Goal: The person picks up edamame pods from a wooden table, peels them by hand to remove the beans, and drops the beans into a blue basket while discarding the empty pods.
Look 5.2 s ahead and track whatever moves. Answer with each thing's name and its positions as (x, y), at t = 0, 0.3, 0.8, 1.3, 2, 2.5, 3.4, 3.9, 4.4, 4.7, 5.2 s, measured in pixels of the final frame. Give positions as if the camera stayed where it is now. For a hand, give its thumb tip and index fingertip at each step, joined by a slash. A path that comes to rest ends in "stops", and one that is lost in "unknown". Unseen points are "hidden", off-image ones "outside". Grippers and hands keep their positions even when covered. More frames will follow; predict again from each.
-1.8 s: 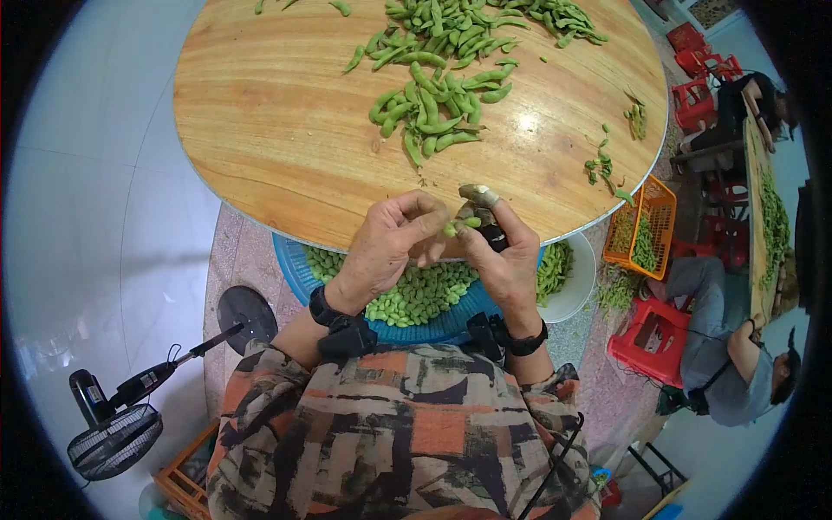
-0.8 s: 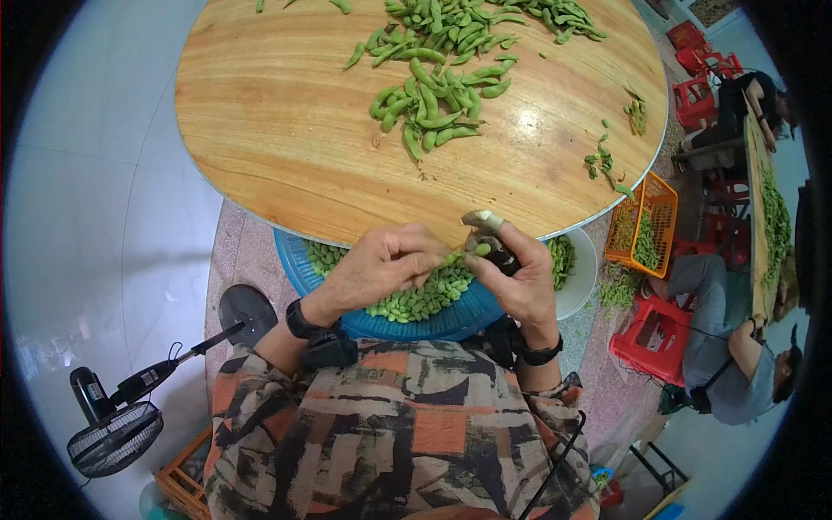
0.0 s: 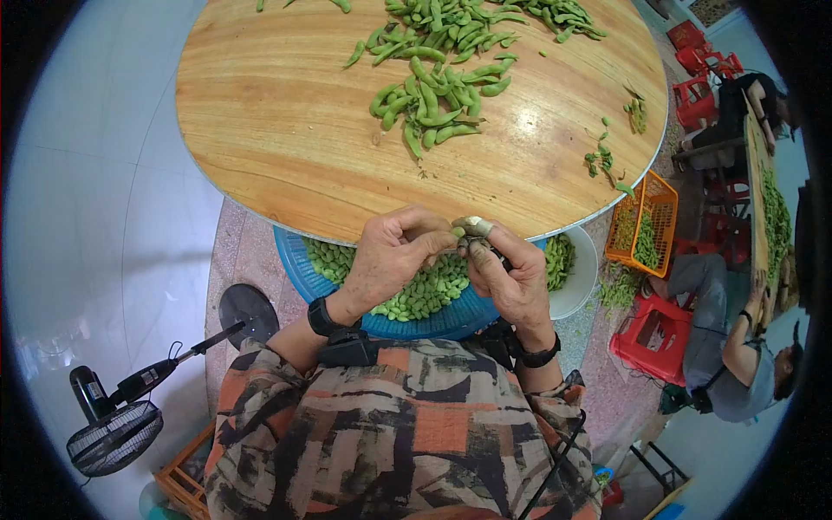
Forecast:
split green edamame pod: (459, 231) (460, 231) (451, 251) hidden hidden hidden hidden hidden hidden hidden hidden
green edamame pod: (455, 131) (455, 131) (455, 131) (455, 131) (455, 131) (461, 129) (471, 180) (464, 181) (448, 184) (449, 196) (559, 236)
left hand: (451, 238)/(453, 237) (449, 233)/(448, 233) (444, 249)/(452, 257) (401, 294)/(392, 292) (483, 240)/(493, 206) (448, 137)/(447, 126) (466, 193)/(469, 202) (444, 187)/(437, 189) (446, 194)/(462, 187) (446, 212)/(462, 198) (407, 241)/(419, 231)
right hand: (475, 250)/(459, 229) (474, 248)/(459, 228) (465, 261)/(453, 241) (504, 242)/(495, 218) (542, 226)/(550, 204) (567, 212)/(570, 195) (488, 180)/(471, 173) (474, 199)/(471, 186) (461, 200)/(462, 182) (467, 203)/(466, 185) (575, 236)/(568, 228)

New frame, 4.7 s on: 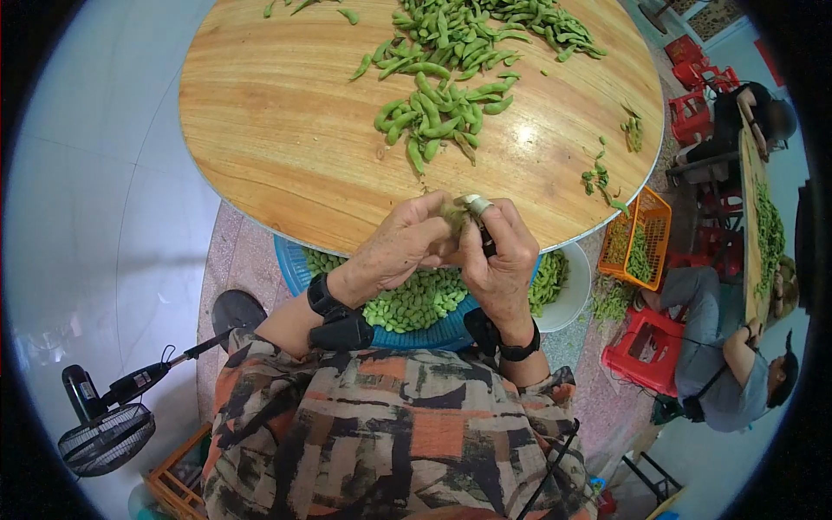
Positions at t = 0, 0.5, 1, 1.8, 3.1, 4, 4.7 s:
green edamame pod: (452, 213) (556, 253) hidden hidden hidden hidden hidden
green edamame pod: hidden hidden (417, 136) (465, 186) (468, 184) (480, 185) (469, 188)
left hand: (448, 228)/(464, 215) (410, 255)/(422, 246) (411, 147)/(417, 130) (443, 201)/(443, 198) (458, 187)/(473, 174) (458, 204)/(452, 216) (450, 200)/(458, 188)
right hand: (469, 220)/(469, 203) (571, 253)/(565, 245) (572, 240)/(571, 221) (469, 196)/(455, 187) (482, 190)/(480, 173) (480, 200)/(465, 195) (471, 205)/(459, 209)

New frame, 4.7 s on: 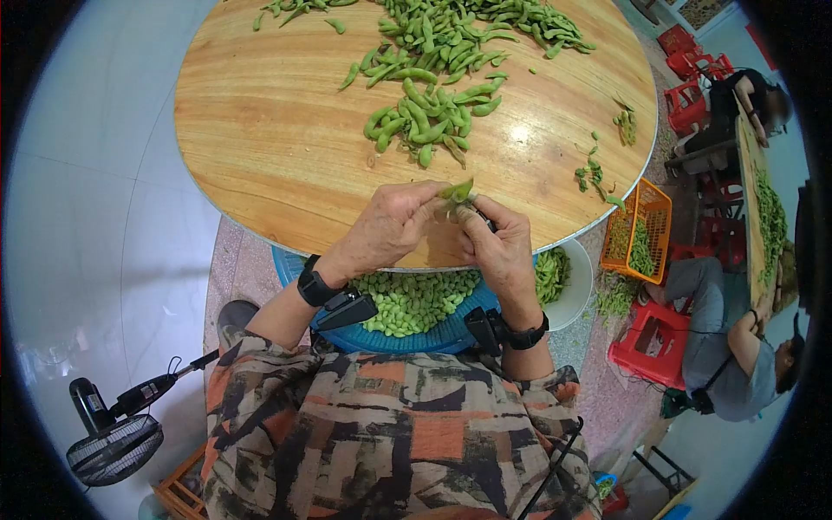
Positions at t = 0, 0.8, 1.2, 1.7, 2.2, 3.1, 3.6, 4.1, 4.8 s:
green edamame pod: (458, 191) (543, 203) (608, 262) hidden hidden hidden hidden hidden hidden
left hand: (440, 204)/(448, 192) (393, 154)/(455, 172) (408, 258)/(420, 257) (488, 260)/(479, 185) (410, 159)/(421, 147) (457, 156)/(461, 150) (464, 179)/(477, 154) (437, 280)/(426, 196) (455, 158)/(458, 147)
right hand: (460, 209)/(449, 213) (540, 208)/(529, 196) (611, 269)/(615, 257) (609, 248)/(616, 231) (613, 252)/(616, 234) (613, 256)/(616, 239) (606, 254)/(610, 239) (598, 247)/(599, 231) (610, 247)/(612, 231)

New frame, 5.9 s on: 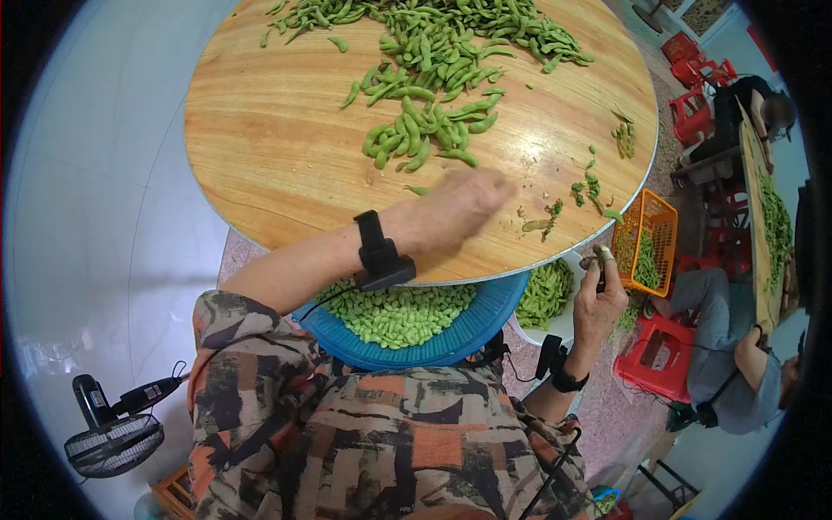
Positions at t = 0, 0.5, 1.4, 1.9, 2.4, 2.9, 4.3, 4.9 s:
curved green edamame pod: (459, 156) (459, 156) (459, 156) (459, 156) (459, 156) (463, 156) (455, 242) (416, 260)
left hand: (479, 209)/(499, 198) (479, 232)/(478, 183) (583, 237)/(584, 188) (473, 159)/(466, 162) (474, 229)/(474, 223) (442, 181)/(453, 169) (445, 247)/(447, 250) (417, 271)/(423, 260)
right hand: (597, 264)/(600, 248) (597, 265)/(600, 249) (602, 267)/(608, 250) (490, 211)/(485, 197) (585, 172)/(584, 166) (636, 237)/(639, 227) (472, 249)/(459, 236) (433, 273)/(431, 254)

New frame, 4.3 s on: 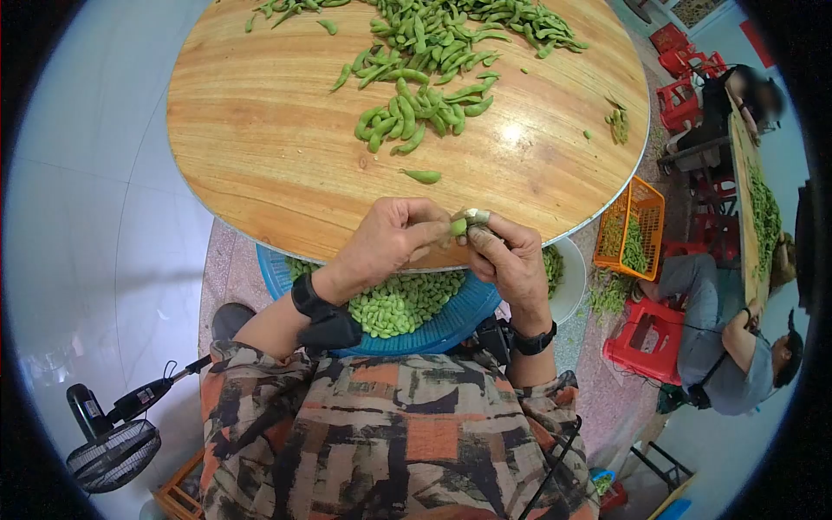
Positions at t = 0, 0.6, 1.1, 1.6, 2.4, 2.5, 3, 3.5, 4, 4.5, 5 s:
curved green edamame pod: (459, 226) (419, 246) (429, 252) (424, 235) (429, 234) (429, 228) (407, 225) (471, 221) (606, 260) hidden hidden
left hand: (445, 231)/(447, 235) (417, 257)/(421, 245) (423, 279)/(434, 282) (416, 256)/(418, 261) (429, 247)/(429, 252) (428, 247)/(427, 245) (411, 231)/(430, 228) (387, 218)/(435, 232) (350, 181)/(416, 187) (508, 166)/(560, 203) (517, 252)/(528, 250)
right hand: (474, 233)/(460, 220) (434, 258)/(432, 239) (448, 251)/(441, 235) (441, 257)/(425, 258) (443, 254)/(435, 247) (442, 255)/(436, 246) (430, 251)/(428, 234) (482, 239)/(479, 226) (613, 261)/(621, 247) (587, 167)/(578, 145) (612, 180)/(607, 167)

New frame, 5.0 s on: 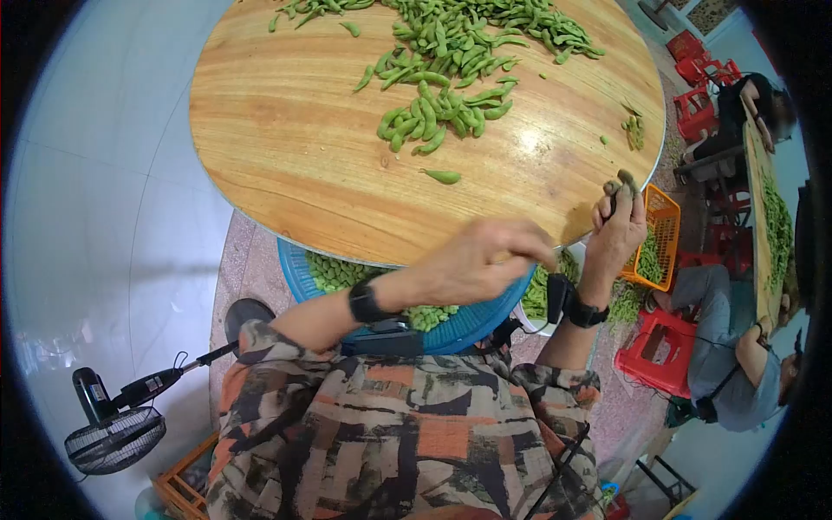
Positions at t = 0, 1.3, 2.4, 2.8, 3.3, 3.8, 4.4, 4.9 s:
short green edamame pod: (443, 177) (464, 234) (579, 252) hidden hidden hidden hidden hidden
long green edamame pod: hidden hidden hidden hidden hidden (421, 212) (435, 209) (440, 223)
bunch of green edamame pods: (437, 56) (437, 56) (437, 56) (437, 56) (476, 70) (450, 125) stops
left hand: (533, 252)/(544, 250) (456, 234)/(453, 239) (408, 309)/(434, 309) (368, 63)/(354, 46) (472, 84)/(475, 56) (390, 134)/(401, 109) (421, 219)/(418, 201) (437, 238)/(427, 232)
right hand: (628, 185)/(623, 172) (483, 245)/(468, 233) (593, 264)/(591, 243) (616, 270)/(619, 249) (610, 267)/(612, 249) (602, 267)/(603, 248) (484, 255)/(478, 233) (452, 229)/(439, 220)

